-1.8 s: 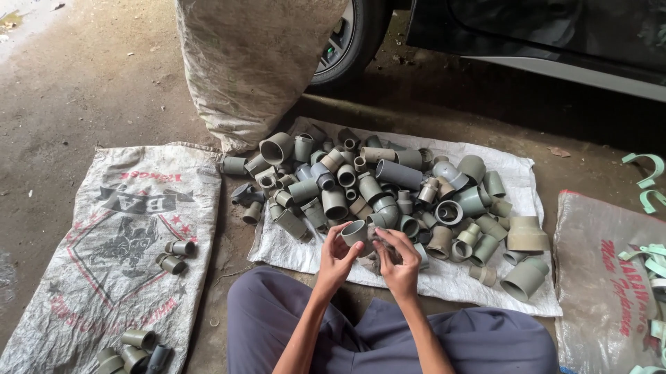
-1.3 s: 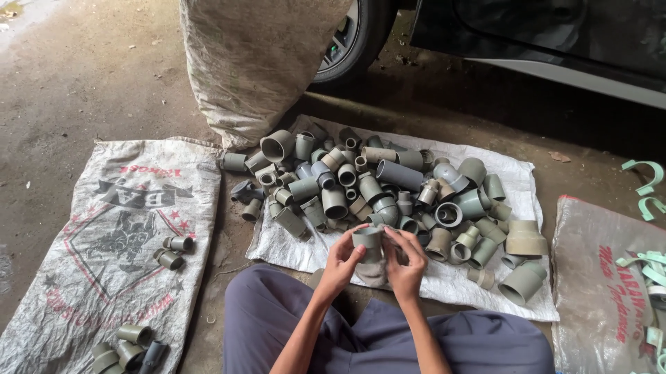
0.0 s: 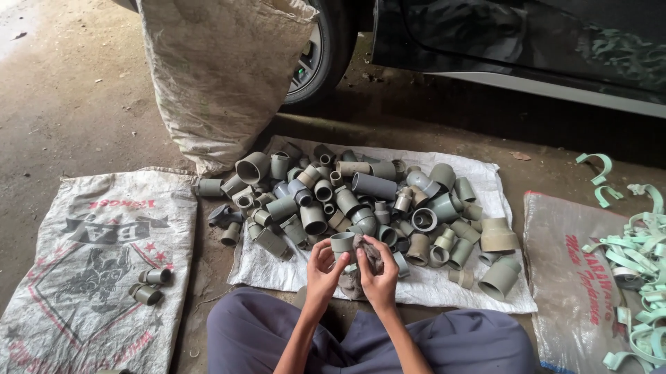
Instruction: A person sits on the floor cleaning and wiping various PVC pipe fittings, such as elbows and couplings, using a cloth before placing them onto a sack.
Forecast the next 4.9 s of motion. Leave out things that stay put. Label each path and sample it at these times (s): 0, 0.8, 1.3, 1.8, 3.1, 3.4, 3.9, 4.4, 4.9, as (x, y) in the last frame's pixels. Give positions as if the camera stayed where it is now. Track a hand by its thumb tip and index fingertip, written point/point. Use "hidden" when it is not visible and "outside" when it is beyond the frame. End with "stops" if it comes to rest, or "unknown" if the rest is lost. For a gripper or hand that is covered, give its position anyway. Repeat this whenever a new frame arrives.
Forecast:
left hand: (348, 254)/(338, 240) (351, 255)/(344, 238) (346, 253)/(350, 245) (346, 251)/(337, 235) (350, 254)/(360, 250) (350, 253)/(343, 234) (344, 253)/(348, 248) (346, 256)/(352, 250) (345, 256)/(353, 250)

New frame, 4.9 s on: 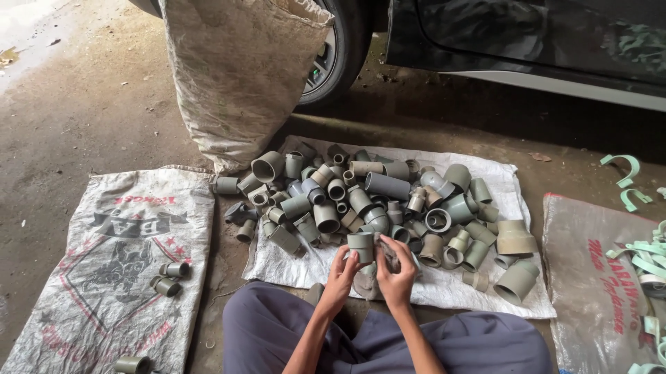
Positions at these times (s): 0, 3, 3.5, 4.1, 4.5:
grey PVC reducer coupling: (361, 248) hidden (137, 295) stops
grey-brown wiping cloth: (373, 274) (371, 266) (415, 217) (422, 239) (427, 213)
left hand: (356, 252)/(364, 246) (117, 288)/(110, 274) (254, 232)/(243, 241) (358, 258)/(351, 248) (375, 255)/(362, 224)
right hand: (382, 248)/(383, 237) (388, 233)/(397, 225) (438, 209)/(439, 184) (446, 228)/(442, 223) (443, 197)/(441, 183)

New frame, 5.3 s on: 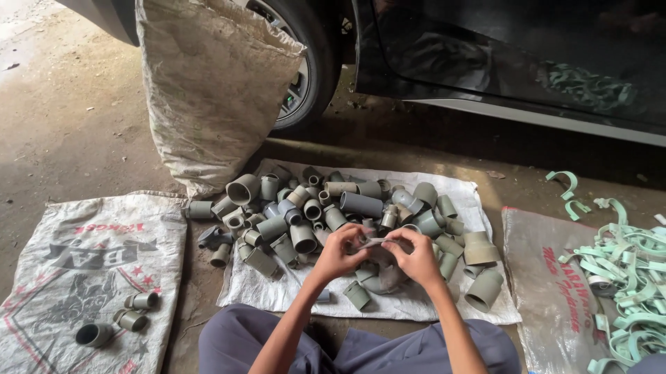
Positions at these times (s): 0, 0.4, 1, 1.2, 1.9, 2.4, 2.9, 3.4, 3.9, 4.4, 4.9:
grey-brown wiping cloth: (383, 265) (382, 269) (400, 264) (405, 265) (442, 256) (428, 273) (422, 276) (398, 257) (394, 252) (418, 254) (412, 282)
small grey-green PVC adapter: (358, 296) (358, 296) (358, 296) (358, 296) (358, 296) (358, 296) (358, 296) (358, 296) (358, 296) (358, 296) (347, 288)
left hand: (370, 251)/(358, 248) (382, 257)/(371, 224) (312, 263)/(305, 250) (309, 260)/(300, 246) (324, 269)/(316, 257) (365, 312)/(354, 285) (355, 298)/(345, 272) (357, 268)/(353, 255) (355, 220)/(349, 207) (356, 305)/(352, 278) (358, 302)/(337, 272)
right hand: (384, 242)/(384, 239) (395, 243)/(391, 247) (414, 244)/(416, 235) (424, 247)/(430, 241) (464, 226)/(474, 224) (439, 257)/(446, 251) (423, 260)/(429, 255) (408, 224)/(408, 220) (393, 213)/(390, 209) (431, 215)/(427, 210) (420, 258)/(417, 254)

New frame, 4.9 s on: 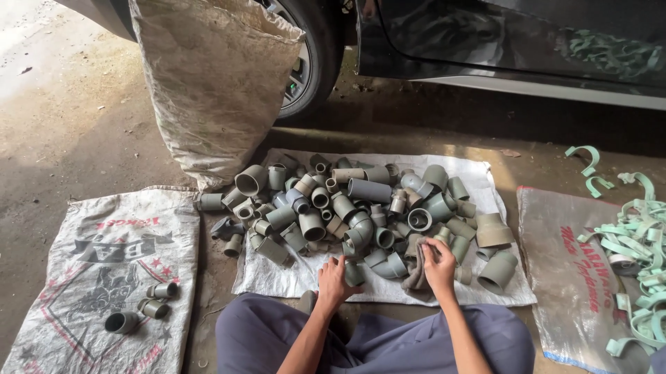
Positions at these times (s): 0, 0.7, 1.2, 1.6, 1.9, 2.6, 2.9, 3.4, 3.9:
grey-brown wiping cloth: (417, 266) (413, 266) (407, 241) (387, 223) (381, 233) (379, 233) (388, 243) (416, 224) (423, 252)
small grey-green PVC adapter: (353, 273) (346, 268) (325, 188) (328, 191) (329, 208) (321, 212) (315, 202) (315, 256) (325, 263)
left hand: (365, 287)/(344, 258) (358, 279)/(346, 265) (350, 180)/(336, 163) (352, 173)/(338, 155) (358, 188)/(343, 164) (361, 207)/(334, 164) (318, 189)/(314, 171) (328, 271)/(323, 241) (334, 278)/(323, 275)
right hand: (425, 242)/(423, 238) (417, 240)/(416, 236) (404, 195)/(402, 191) (388, 175)/(385, 170) (382, 192)/(379, 187) (391, 191)/(388, 189) (399, 191)/(397, 190) (432, 204)/(433, 200) (442, 243)/(444, 239)

